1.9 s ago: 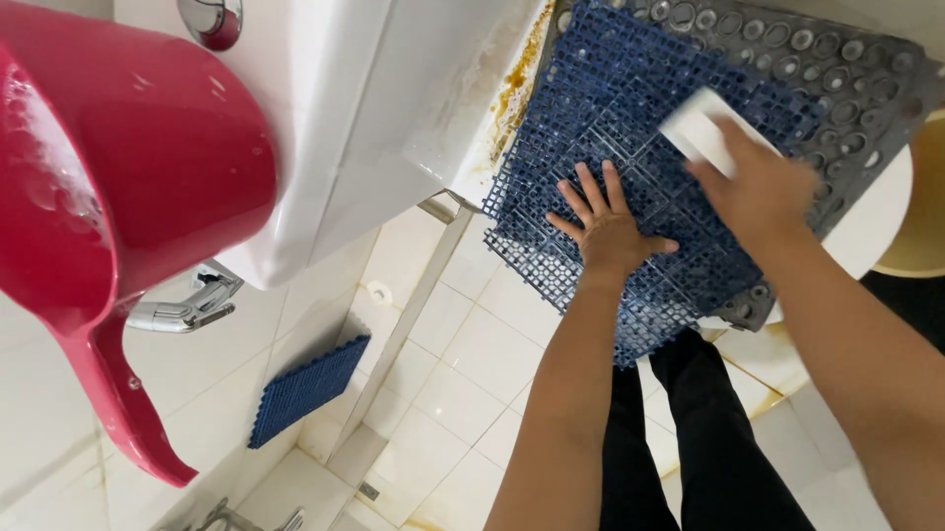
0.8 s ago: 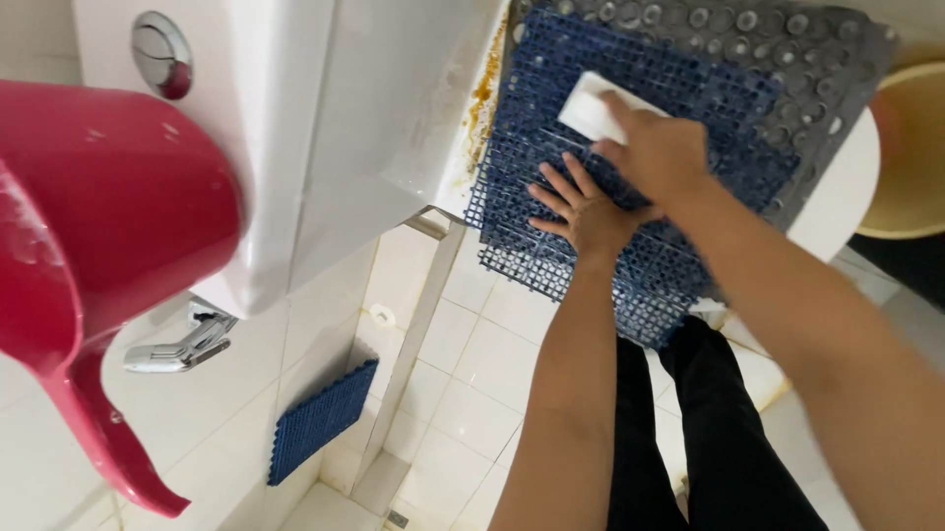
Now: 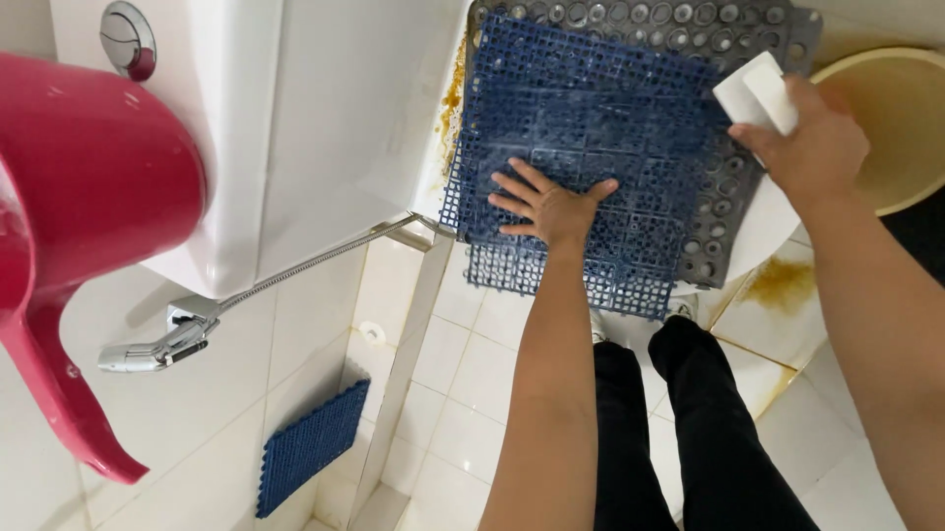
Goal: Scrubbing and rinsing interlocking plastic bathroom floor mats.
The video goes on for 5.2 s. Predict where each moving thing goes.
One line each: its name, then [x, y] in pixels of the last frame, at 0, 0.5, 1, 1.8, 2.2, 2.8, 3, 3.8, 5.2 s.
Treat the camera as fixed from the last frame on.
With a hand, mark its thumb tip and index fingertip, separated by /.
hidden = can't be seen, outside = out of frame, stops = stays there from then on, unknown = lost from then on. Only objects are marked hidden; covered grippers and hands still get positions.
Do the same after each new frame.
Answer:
white scrub brush: [758, 97] [685, 110] [555, 130] [762, 195] [614, 184] [482, 157] [529, 121] [590, 96] [577, 42]
red plastic water dipper: [77, 177] [77, 177] [77, 177] [77, 177] outside [282, 202] [325, 185] [29, 219] [31, 165]
blue plastic grid mat: [579, 199] [601, 200] [617, 207] [558, 224] [558, 224] [558, 224] [558, 224] [558, 224] [543, 176]
left hand: [616, 188]/[510, 165] [603, 197]/[501, 181] [616, 202]/[525, 148] [243, 366]/[155, 376] [93, 351]/[102, 336] [262, 361]/[254, 320] [303, 324]/[291, 286] [62, 330]/[64, 304] [637, 208]/[557, 120]
right hand: [727, 140]/[779, 89] [666, 148]/[717, 87] [564, 162]/[573, 104] [756, 192]/[763, 170] [624, 175]/[598, 152] [406, 60]/[414, 63] [464, 68]/[488, 64] [571, 130]/[615, 65] [569, 93]/[608, 39]

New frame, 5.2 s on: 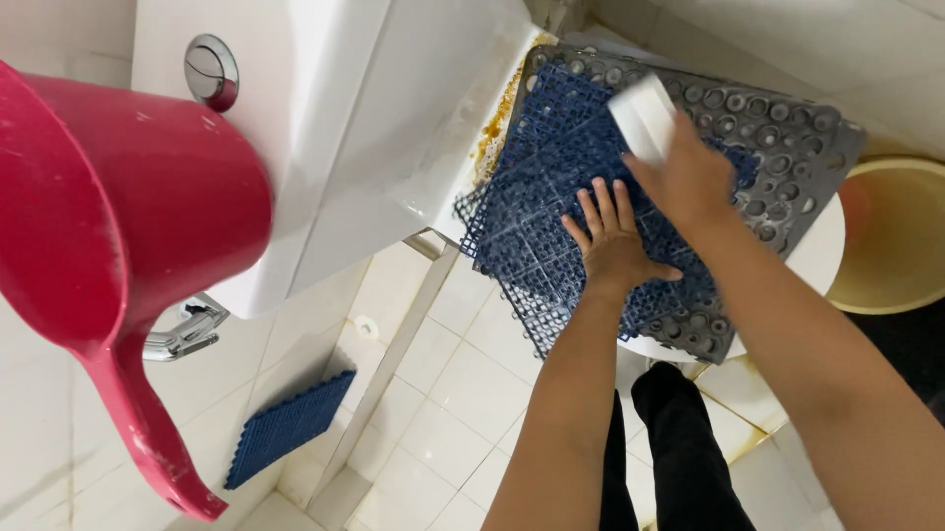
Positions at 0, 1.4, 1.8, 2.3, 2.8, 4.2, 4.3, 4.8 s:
white scrub brush: [645, 121] [806, 237] [718, 270] [665, 184] [631, 97] [723, 239] [712, 211] [828, 257]
blue plastic grid mat: [588, 233] [598, 268] [606, 257] [592, 266] [594, 258] [597, 240] [601, 238] [596, 229]
left hand: [681, 281]/[612, 186] [609, 298]/[663, 276] [689, 302]/[624, 204] [690, 306]/[620, 209] [681, 307]/[630, 205] [684, 302]/[628, 200] [683, 306]/[630, 200] [613, 285]/[668, 259]
right hand: [630, 166]/[676, 122] [763, 272]/[829, 228] [700, 290]/[725, 244] [663, 229]/[692, 178] [622, 139]/[654, 88] [704, 268]/[750, 228] [694, 248]/[744, 207] [786, 291]/[845, 270]

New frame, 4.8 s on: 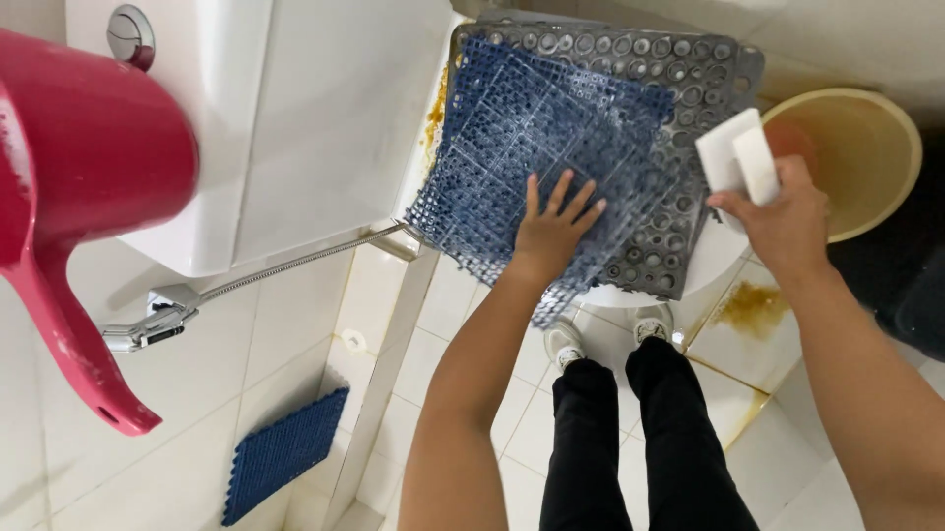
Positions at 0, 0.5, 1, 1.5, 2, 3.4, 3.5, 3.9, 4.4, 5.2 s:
white scrub brush: [740, 161] [658, 209] [558, 91] [538, 58] [671, 202] [609, 190] [567, 137] [529, 67] [676, 185] [554, 236]
blue plastic grid mat: [539, 180] [525, 185] [523, 178] [512, 188] [535, 192] [512, 169] [510, 166] [508, 184] [515, 183] [441, 355]
left hand: [558, 229]/[603, 193] [618, 226]/[545, 139] [620, 228]/[554, 142] [618, 229]/[552, 142] [583, 253]/[578, 160] [608, 235]/[546, 151] [606, 234]/[546, 151] [605, 236]/[545, 152] [553, 235]/[484, 205] [427, 434]/[421, 420]
right hand: [708, 200]/[759, 172] [646, 232]/[667, 179] [568, 141]/[588, 82] [547, 104]/[574, 51] [657, 238]/[693, 190] [615, 222]/[636, 171] [578, 171]/[598, 120] [537, 108]/[565, 62] [653, 203]/[698, 165] [592, 245]/[589, 196]

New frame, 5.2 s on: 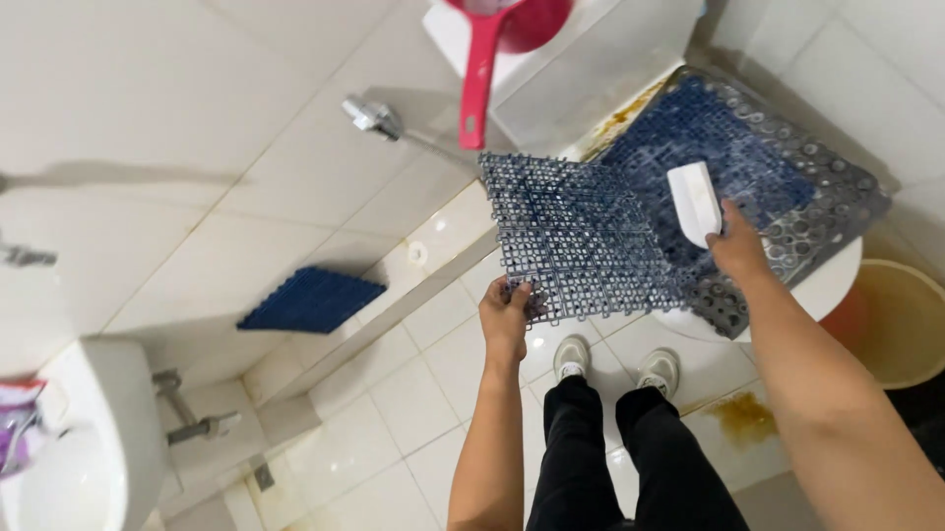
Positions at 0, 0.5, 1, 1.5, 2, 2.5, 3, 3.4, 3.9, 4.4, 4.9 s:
white scrub brush: [695, 204] [584, 263] hidden hidden hidden hidden hidden hidden hidden hidden hidden
blue plastic grid mat: [573, 236] [403, 286] [222, 313] [270, 302] [298, 283] [287, 272] [237, 285] [246, 297] [260, 265] [266, 267] [260, 263]
chrome tap with lever handle: [18, 254] [18, 254] [18, 254] [44, 254] outside outside outside stops
left hand: [526, 286]/[522, 277] [385, 309]/[381, 303] [136, 339]/[171, 326] [57, 233]/[55, 225] [92, 226]/[85, 218] [83, 220]/[69, 212] [186, 270]/[176, 262] [190, 276]/[183, 265] [201, 262]/[175, 234] [235, 249]/[214, 226] [229, 273]/[215, 261]
right hand: [703, 235]/[721, 200] [428, 352]/[397, 312] [239, 283]/[215, 278] [219, 285]/[233, 260] [243, 277]/[251, 247] [238, 265]/[254, 245] [219, 264]/[225, 248] [216, 264]/[206, 256] [231, 243]/[224, 220] [245, 239]/[241, 231] [242, 219]/[233, 209]

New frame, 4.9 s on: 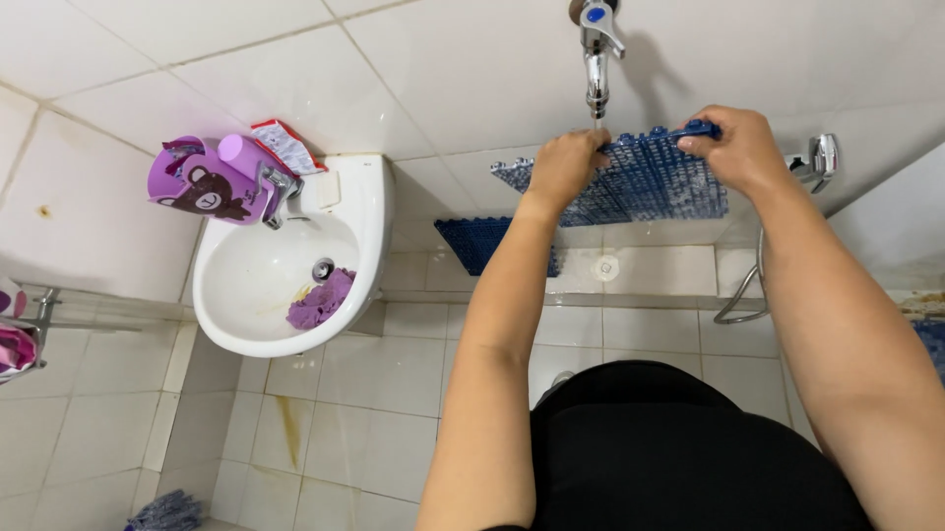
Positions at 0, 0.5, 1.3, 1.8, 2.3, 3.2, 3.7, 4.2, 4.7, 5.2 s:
blue plastic grid mat: [635, 177] [584, 192] [586, 203] [595, 212] [612, 201] [585, 196] [606, 201] [644, 196] [660, 194] [628, 199]
left hand: [602, 156]/[605, 138] [577, 167]/[577, 155] [583, 178]/[585, 168] [592, 174]/[594, 162] [570, 180]/[575, 164] [533, 183]/[537, 166] [567, 172]/[575, 152] [579, 183]/[606, 150] [583, 161]/[582, 145] [574, 162]/[574, 144]
right hand: [678, 142]/[677, 128] [611, 159]/[614, 152] [588, 118]/[584, 134] [602, 160]/[595, 147] [631, 171]/[630, 153] [577, 181]/[577, 162] [593, 173]/[592, 157] [651, 171]/[650, 159] [695, 175]/[702, 157] [661, 185]/[665, 166]

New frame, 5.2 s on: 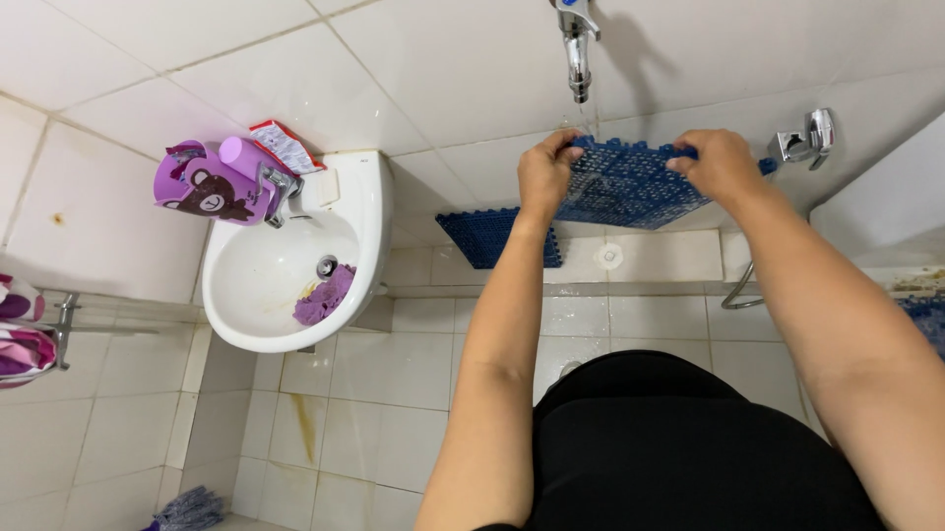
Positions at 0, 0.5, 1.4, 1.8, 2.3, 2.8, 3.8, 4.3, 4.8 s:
blue plastic grid mat: [638, 181] [589, 204] [556, 220] [575, 221] [595, 206] [601, 195] [603, 204] [599, 202] [613, 206]
left hand: [582, 150]/[581, 133] [550, 162]/[548, 137] [549, 185]/[554, 167] [567, 194]/[566, 181] [575, 182]/[580, 165] [571, 180]/[574, 163] [545, 180]/[550, 164] [535, 189]/[536, 173] [531, 182]/[528, 157]
right hand: [670, 166]/[672, 147] [566, 169]/[564, 151] [569, 185]/[568, 171] [593, 187]/[596, 182] [607, 181]/[607, 168] [607, 169]/[603, 154] [572, 179]/[574, 169] [585, 185]/[586, 173] [593, 181]/[597, 164]

